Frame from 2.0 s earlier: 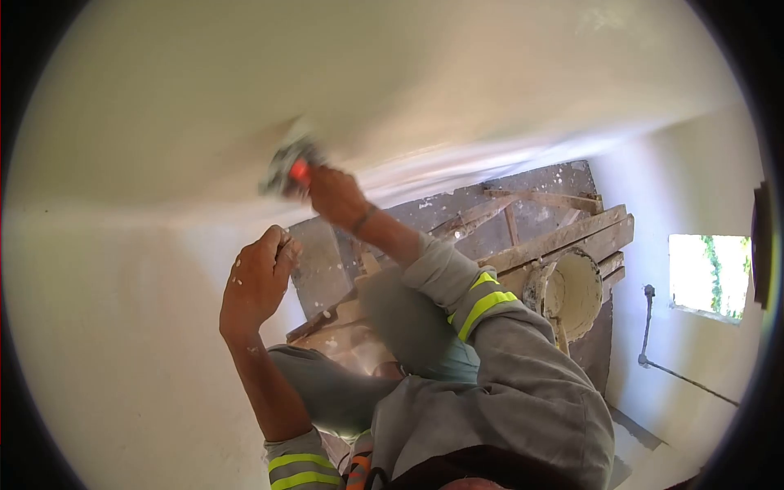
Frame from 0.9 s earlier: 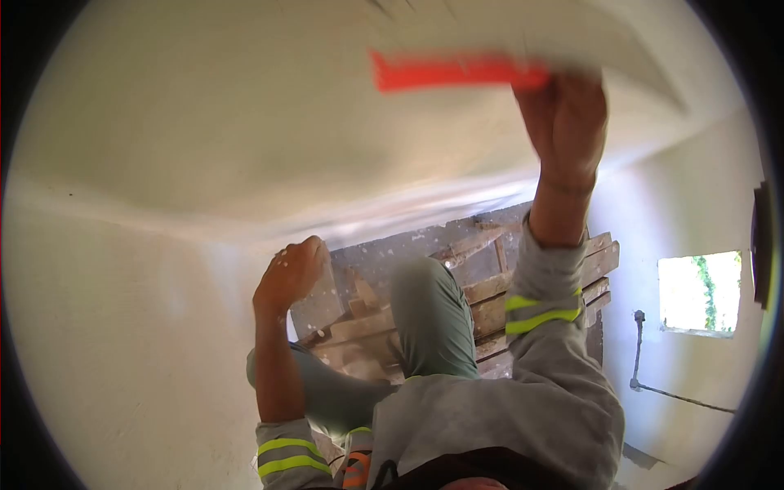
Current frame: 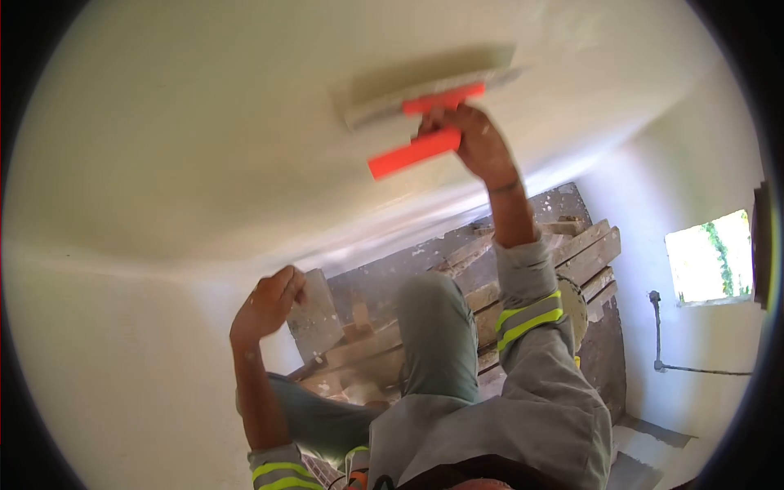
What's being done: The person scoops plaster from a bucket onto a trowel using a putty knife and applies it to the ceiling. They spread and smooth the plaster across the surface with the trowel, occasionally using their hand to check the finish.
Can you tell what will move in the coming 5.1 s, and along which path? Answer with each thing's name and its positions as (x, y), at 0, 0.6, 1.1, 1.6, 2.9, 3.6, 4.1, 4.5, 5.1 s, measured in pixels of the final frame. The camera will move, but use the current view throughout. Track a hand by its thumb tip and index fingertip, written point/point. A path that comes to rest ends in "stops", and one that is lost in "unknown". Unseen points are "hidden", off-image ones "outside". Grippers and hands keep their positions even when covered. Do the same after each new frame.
steel trowel with orange handle: (435, 102) (374, 251) (344, 178) (340, 250) (272, 265) (165, 246) (118, 270) (59, 309) (23, 184)
left hand: (299, 278)/(298, 292) (238, 319)/(238, 327) (268, 318)/(266, 326) (204, 315)/(207, 327) (172, 311)/(179, 314) (213, 328)/(213, 334) (229, 304)/(234, 306) (227, 294)/(227, 297) (200, 291)/(205, 295)
right hand: (442, 113)/(424, 122) (367, 254)/(363, 245) (343, 187)/(337, 180) (341, 260)/(336, 247) (265, 275)/(266, 274) (165, 272)/(160, 262) unknown

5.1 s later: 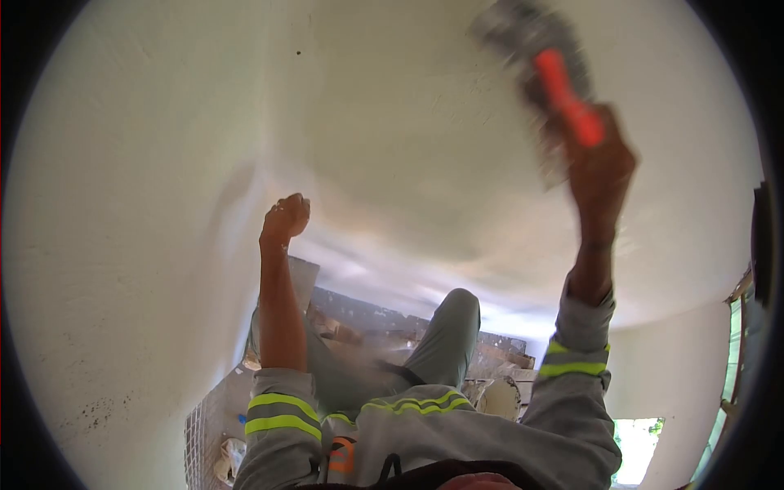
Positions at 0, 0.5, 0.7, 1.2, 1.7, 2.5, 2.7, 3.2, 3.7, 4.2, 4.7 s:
steel trowel with orange handle: (551, 86) (401, 225) (424, 226) (481, 211) (425, 166) (562, 277) (560, 278) (576, 257) (481, 199) (524, 210) (462, 179)
left hand: (305, 205)/(298, 211) (303, 199)/(297, 210) (305, 200)/(299, 206) (338, 213)/(329, 212) (321, 225)/(318, 224) (519, 137)/(552, 140) (499, 124)/(539, 132) (494, 184)/(504, 184) (395, 260)/(378, 258) (380, 258)/(371, 257) (377, 254)/(366, 259)
right hand: (540, 114)/(560, 114) (400, 234)/(399, 228) (427, 240)/(427, 233) (483, 219)/(484, 211) (419, 179)/(425, 169) (560, 293)/(563, 297) (558, 296)/(561, 299) (577, 277)/(583, 277) (475, 213)/(476, 207) (527, 222)/(527, 216) (462, 193)/(468, 182)

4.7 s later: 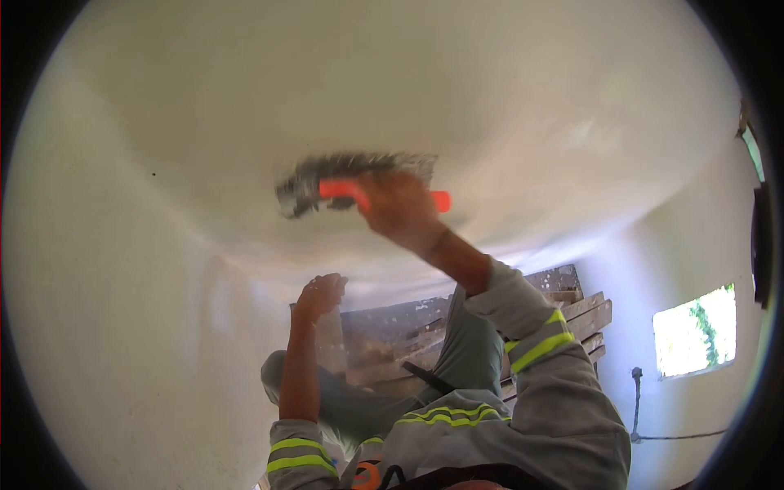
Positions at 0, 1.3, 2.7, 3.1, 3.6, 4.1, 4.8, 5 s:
steel trowel with orange handle: (356, 184) (389, 78) (410, 71) (578, 100) (617, 177) hidden outside (547, 65)
left hand: (344, 284)/(338, 293) (340, 297)/(333, 295) (338, 288)/(339, 291) (364, 191)/(383, 168) unknown
right hand: (365, 198)/(365, 184) (420, 131)/(449, 105) (441, 118)/(459, 94) (595, 115)/(591, 135) (627, 193)/(621, 207) unknown

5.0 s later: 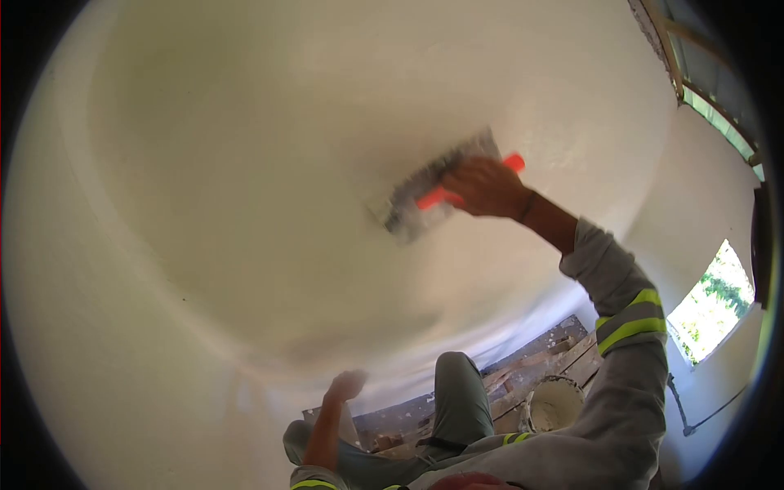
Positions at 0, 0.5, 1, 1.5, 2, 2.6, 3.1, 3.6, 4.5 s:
steel trowel with orange handle: (439, 186) (336, 172) (425, 131) (429, 65) (443, 111) (415, 90) (488, 78) (394, 119) (518, 49)
left hand: (367, 378)/(362, 382) (360, 393)/(358, 392) (359, 391)/(357, 391) (359, 391)/(356, 391) (350, 390)/(350, 390) (354, 392)/(352, 394) stops
right hand: (448, 199)/(450, 185) (353, 180)/(359, 159) (442, 143)/(435, 121) (435, 75)/(439, 68) (460, 125)/(464, 107) (425, 101)/(414, 95) (496, 78)/(504, 94) (424, 143)/(430, 119) (537, 55)/(548, 57)

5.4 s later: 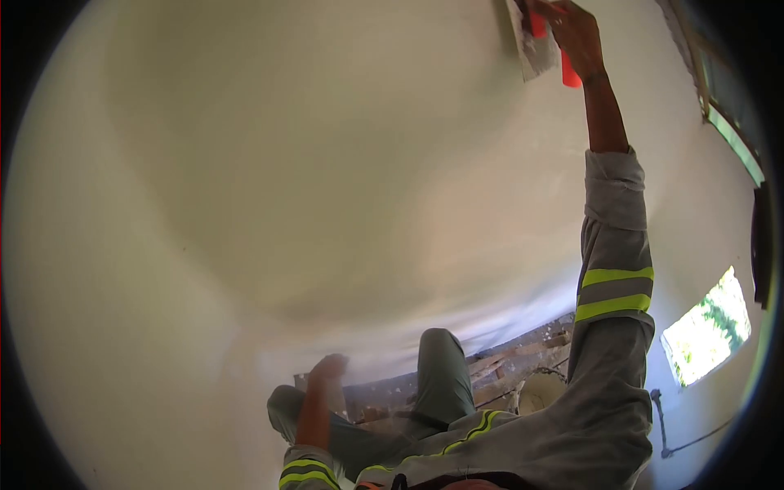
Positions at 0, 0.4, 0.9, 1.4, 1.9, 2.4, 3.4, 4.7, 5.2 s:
steel trowel with orange handle: (535, 31) (375, 243) outside (277, 217) (144, 133) (145, 120) (218, 118) (329, 273) (333, 260)
left hand: (345, 367)/(342, 366) (341, 367)/(340, 363) (347, 356)/(344, 355) (345, 353)/(339, 353) (343, 349)/(342, 353) (166, 390)/(164, 396) (159, 394)/(160, 399) (157, 407)/(155, 405) (160, 408)/(158, 406)
right hand: outside/(537, 11) (377, 257)/(373, 244) outside (273, 227)/(267, 208) (152, 132)/(158, 107) (160, 115)/(154, 82) (180, 119)/(203, 108) (336, 284)/(327, 278) (346, 267)/(334, 259)

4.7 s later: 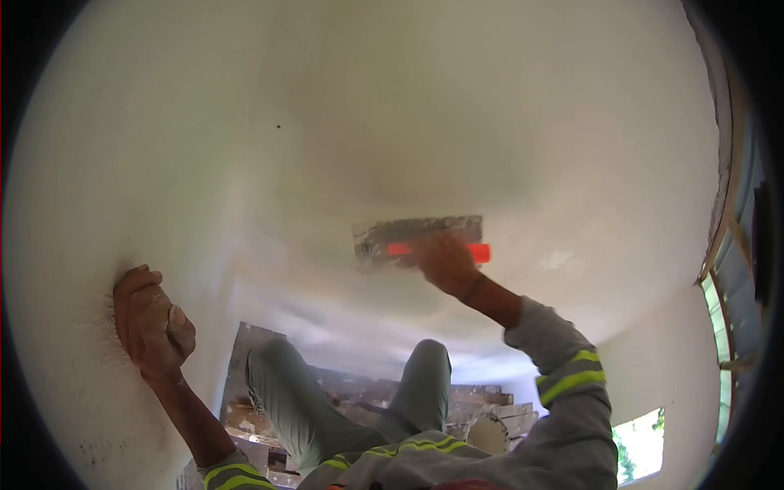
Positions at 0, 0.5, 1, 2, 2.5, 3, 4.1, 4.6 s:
steel trowel with orange handle: (419, 243) (434, 233) (365, 239) (342, 297) (348, 308) (400, 317) (370, 268) hidden
left hand: (168, 304)/(160, 297) (171, 306)/(163, 300) (181, 310)/(168, 300) (182, 294)/(168, 291) (298, 291)/(293, 294) (392, 217)/(409, 203) (270, 245)/(265, 255) unknown
right hand: (420, 256)/(415, 246) (442, 245)/(437, 232) (361, 247)/(359, 240) (347, 304)/(350, 296) (341, 311)/(334, 309) (393, 324)/(387, 320) (357, 276)/(353, 269) unknown

